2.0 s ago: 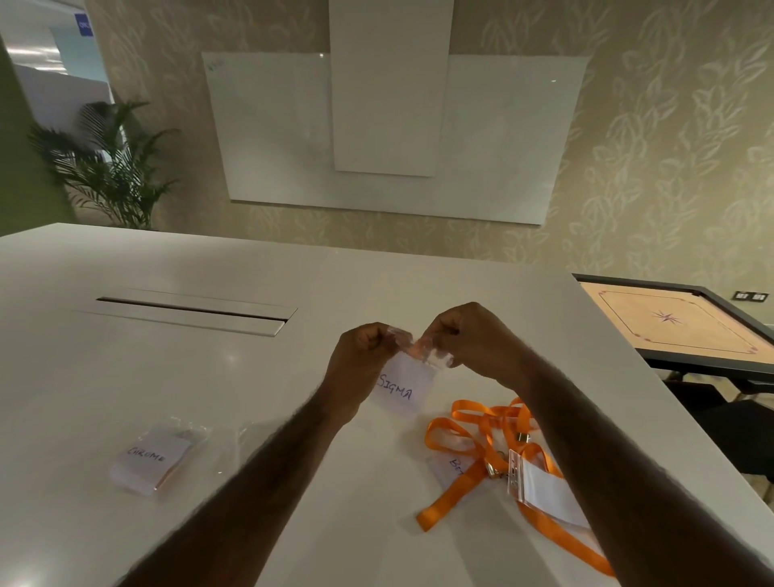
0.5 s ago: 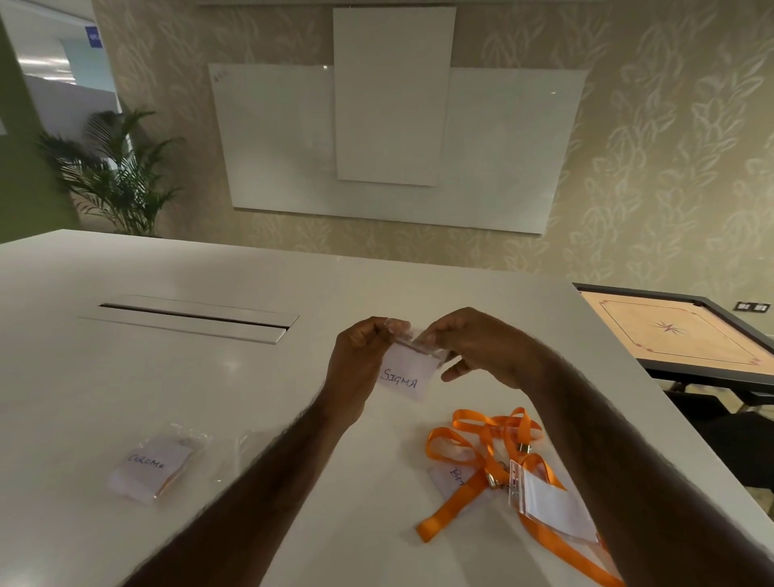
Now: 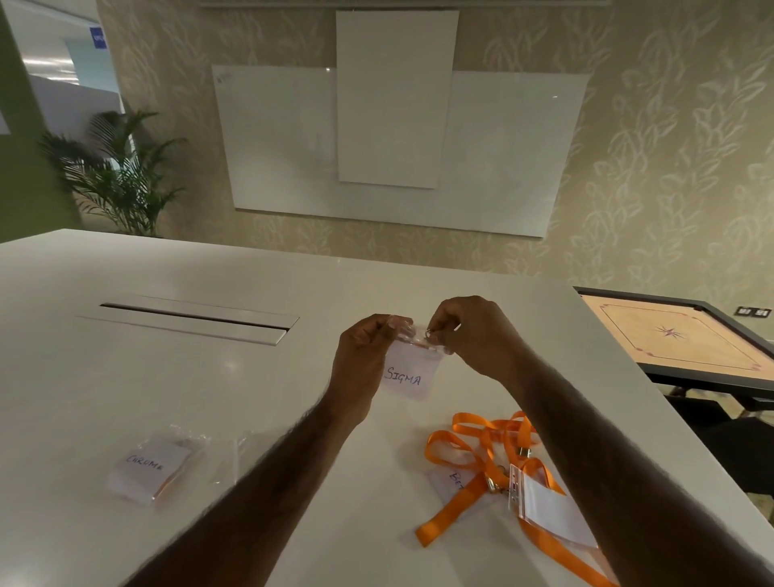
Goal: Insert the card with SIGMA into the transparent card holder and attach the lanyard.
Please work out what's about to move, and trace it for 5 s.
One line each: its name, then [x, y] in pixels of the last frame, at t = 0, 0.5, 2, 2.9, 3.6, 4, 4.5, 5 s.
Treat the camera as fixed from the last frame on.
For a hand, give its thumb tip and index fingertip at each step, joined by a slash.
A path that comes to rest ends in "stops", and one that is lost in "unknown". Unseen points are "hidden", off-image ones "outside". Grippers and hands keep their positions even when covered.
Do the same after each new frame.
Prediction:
SIGMA badge with orange lanyard in clear bag: [410, 367] [406, 371] [421, 372] [411, 383] [417, 406] [425, 411] [431, 392] [432, 392]
left hand: [396, 318]/[410, 323] [391, 319]/[406, 323] [419, 337]/[424, 338] [420, 336]/[422, 341] [416, 363]/[418, 366] [418, 367]/[423, 375] [417, 355]/[419, 357] [416, 351]/[423, 352]
right hand: [435, 334]/[431, 336] [409, 347]/[415, 343] [436, 342]/[433, 338] [433, 341]/[431, 346] [431, 367]/[430, 368] [429, 370]/[434, 371] [437, 353]/[433, 355] [439, 346]/[440, 349]

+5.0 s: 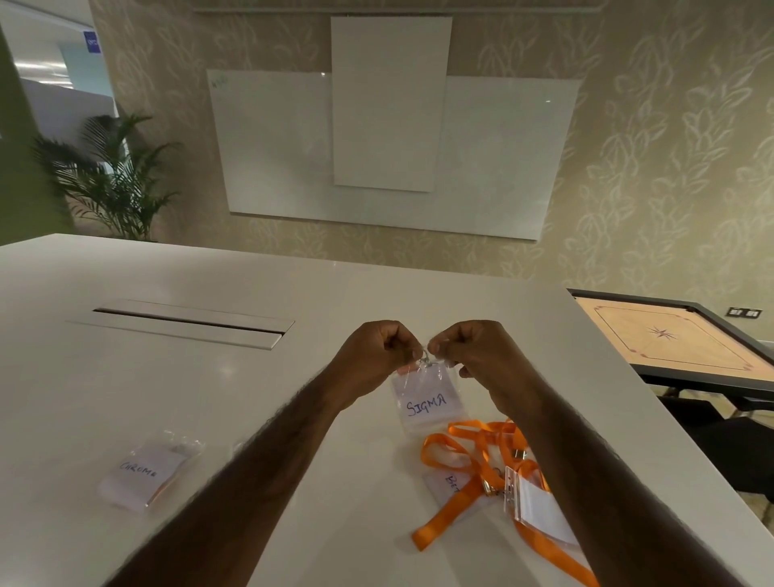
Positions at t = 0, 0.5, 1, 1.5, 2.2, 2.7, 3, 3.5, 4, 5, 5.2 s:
left hand: [411, 354]/[418, 355] [429, 348]/[428, 352] [429, 345]/[428, 349] [426, 347]/[422, 352] [419, 346]/[417, 354] [413, 349]/[410, 353] [425, 345]/[425, 346] [423, 349]/[425, 347] [421, 361]/[425, 364] [419, 349]/[417, 351] [409, 352]/[407, 356]
right hand: [434, 349]/[435, 352] [442, 349]/[438, 351] [445, 345]/[441, 347] [450, 351]/[445, 350] [435, 352]/[435, 355] [449, 351]/[445, 352] [448, 350]/[447, 354] [443, 349]/[441, 353] [444, 362]/[438, 364] [448, 346]/[448, 347] [449, 347]/[448, 348]

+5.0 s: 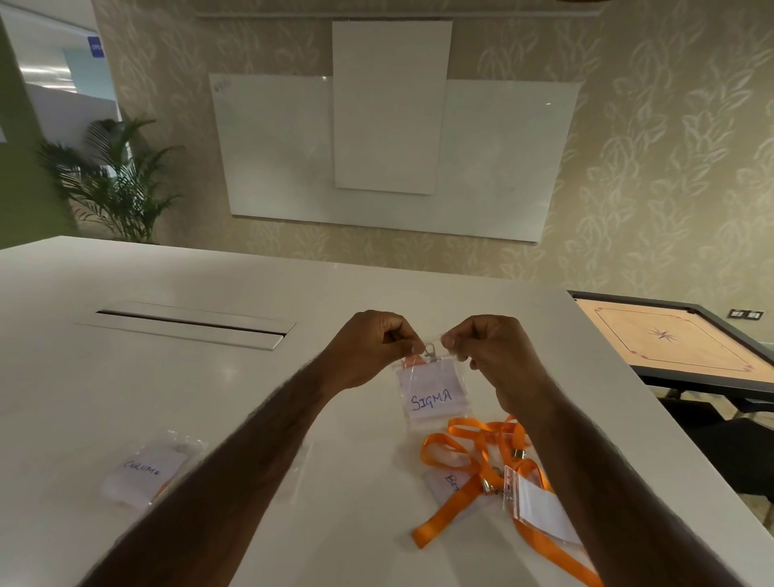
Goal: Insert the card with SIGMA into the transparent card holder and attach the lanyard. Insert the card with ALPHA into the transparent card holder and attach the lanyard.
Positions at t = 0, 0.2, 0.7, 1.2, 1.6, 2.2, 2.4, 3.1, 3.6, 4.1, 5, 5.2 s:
SIGMA badge with orange lanyard in clear bag: [433, 387] [432, 389] [416, 378] [229, 406] [121, 464] [115, 492] stops
ALPHA badge with orange lanyard: [541, 507] [541, 507] [541, 507] [541, 507] [541, 507] [541, 507] [541, 507] [532, 503] [527, 500] [519, 463] [504, 335] [507, 327]
left hand: [419, 348]/[417, 351] [409, 351]/[407, 356] [376, 339]/[374, 346] [206, 352]/[210, 357] [111, 413]/[115, 417] [125, 436]/[112, 462] [124, 423]/[112, 456] [456, 442]/[453, 429] [517, 476]/[507, 458] [519, 456]/[517, 434] [509, 311]/[510, 317] [501, 322]/[507, 322]
right hand: [447, 346]/[447, 346] [448, 347]/[447, 347] [443, 341]/[437, 341] [273, 378]/[268, 381] [167, 445]/[169, 446] [157, 459]/[167, 465] [168, 451]/[180, 460] [480, 448]/[471, 440] [528, 539]/[532, 495] [542, 451]/[530, 457] [537, 309]/[525, 301] [541, 297]/[528, 289]

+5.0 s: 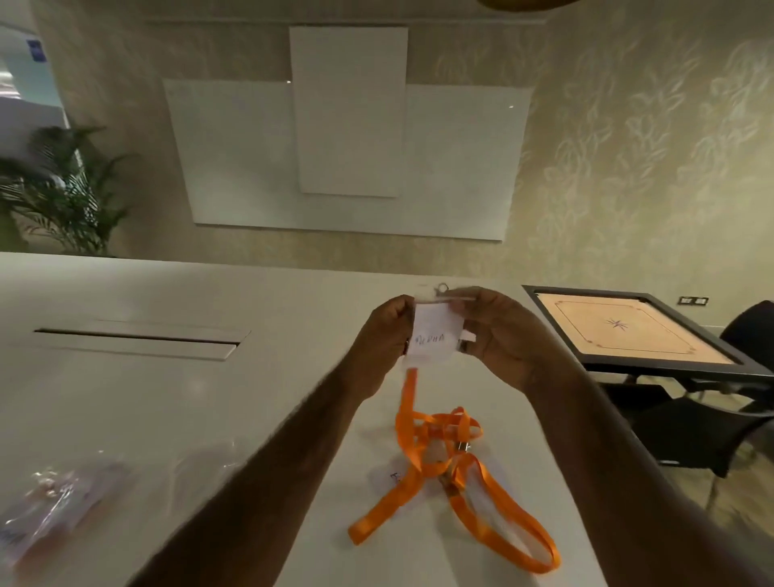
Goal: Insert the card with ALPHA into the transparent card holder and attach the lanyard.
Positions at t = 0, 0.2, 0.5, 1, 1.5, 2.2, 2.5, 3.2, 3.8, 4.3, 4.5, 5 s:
ALPHA badge with orange lanyard: [434, 332] [439, 324] [436, 318] [457, 330] [443, 337] [445, 321] [445, 330] [424, 353] [459, 327] [463, 339] [446, 358] [428, 374]
left hand: [430, 308]/[435, 314] [427, 319]/[433, 319] [438, 326]/[434, 328] [424, 329]/[428, 331] [415, 316]/[435, 325] [435, 341]/[436, 332] [425, 356]/[424, 355] [416, 315]/[422, 324] [454, 375]/[442, 362] [416, 347]/[421, 348] [420, 338]/[432, 337] [412, 360]/[415, 359]
right hand: [453, 305]/[443, 297] [460, 293]/[449, 286] [461, 289]/[454, 284] [466, 297]/[459, 291] [459, 299]/[449, 291] [472, 287]/[464, 278] [467, 295]/[457, 287] [444, 313]/[435, 313] [488, 292]/[478, 290] [476, 306]/[466, 302] [457, 320]/[451, 319] [443, 343]/[437, 339]

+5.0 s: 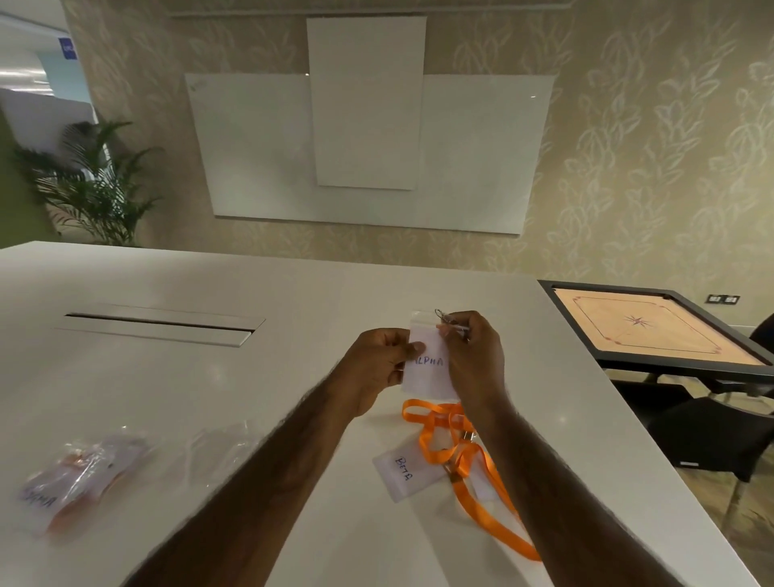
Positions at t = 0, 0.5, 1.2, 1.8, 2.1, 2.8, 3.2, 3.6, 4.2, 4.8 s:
ALPHA badge with orange lanyard: [431, 361] [330, 460] [315, 501] [310, 497] stops
empty clear plastic bag: [221, 455] [221, 455] [221, 455] [221, 455] [221, 455] [221, 455] [220, 450] [221, 441] [241, 387] [304, 369]
left hand: [417, 348]/[420, 347] [324, 447]/[325, 441] [310, 484]/[304, 491] [283, 446]/[269, 453] [233, 440]/[233, 415] [226, 453]/[234, 426] [216, 427]/[231, 413] [217, 421]/[231, 413] [239, 364]/[245, 367] [296, 354]/[291, 368]
right hand: [448, 332]/[442, 327] [357, 453]/[355, 432] [331, 490]/[345, 475] [343, 451]/[344, 457] [284, 443]/[275, 434] [246, 451]/[247, 436] [242, 441]/[244, 416] [255, 426]/[242, 405] [284, 365]/[280, 370] [315, 361]/[325, 356]

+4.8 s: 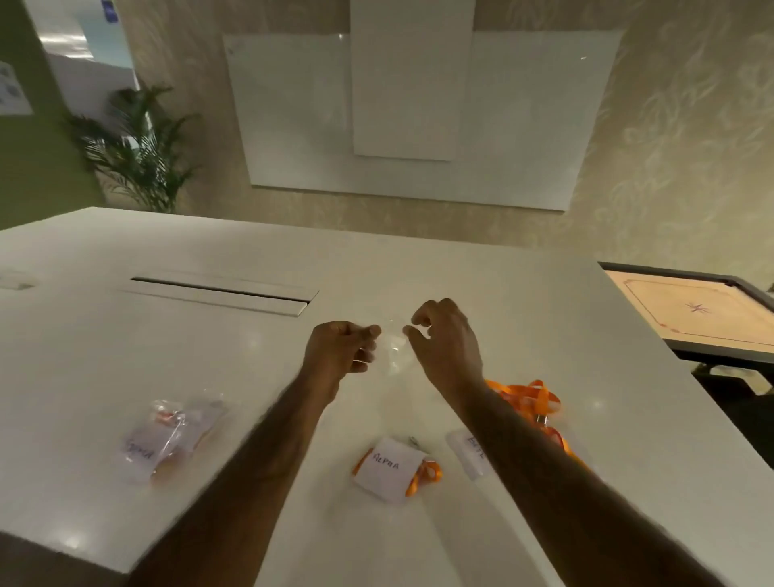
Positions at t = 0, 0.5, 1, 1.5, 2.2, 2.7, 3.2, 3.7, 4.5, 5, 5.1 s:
empty clear plastic bag: [392, 345] [371, 339] [359, 333] [359, 356] [376, 360] [381, 347] [378, 342] [375, 343] [367, 345] [361, 341] [360, 341]
left hand: [380, 329]/[373, 343] [377, 326]/[374, 339] [365, 335]/[367, 330] [372, 331]/[367, 333] [378, 342]/[380, 343] [385, 338]/[388, 319] [394, 366]/[386, 316] [404, 385]/[384, 306] [397, 379]/[381, 324] [389, 371]/[368, 305] [389, 373]/[368, 304]
right hand: [399, 337]/[408, 332] [382, 345]/[380, 343] [383, 333]/[377, 340] [372, 355]/[370, 347] [390, 352]/[388, 356] [411, 338]/[400, 346] [410, 343]/[392, 343] [402, 342]/[385, 342] [392, 326]/[392, 339] [408, 342]/[389, 324] [406, 340]/[373, 321]

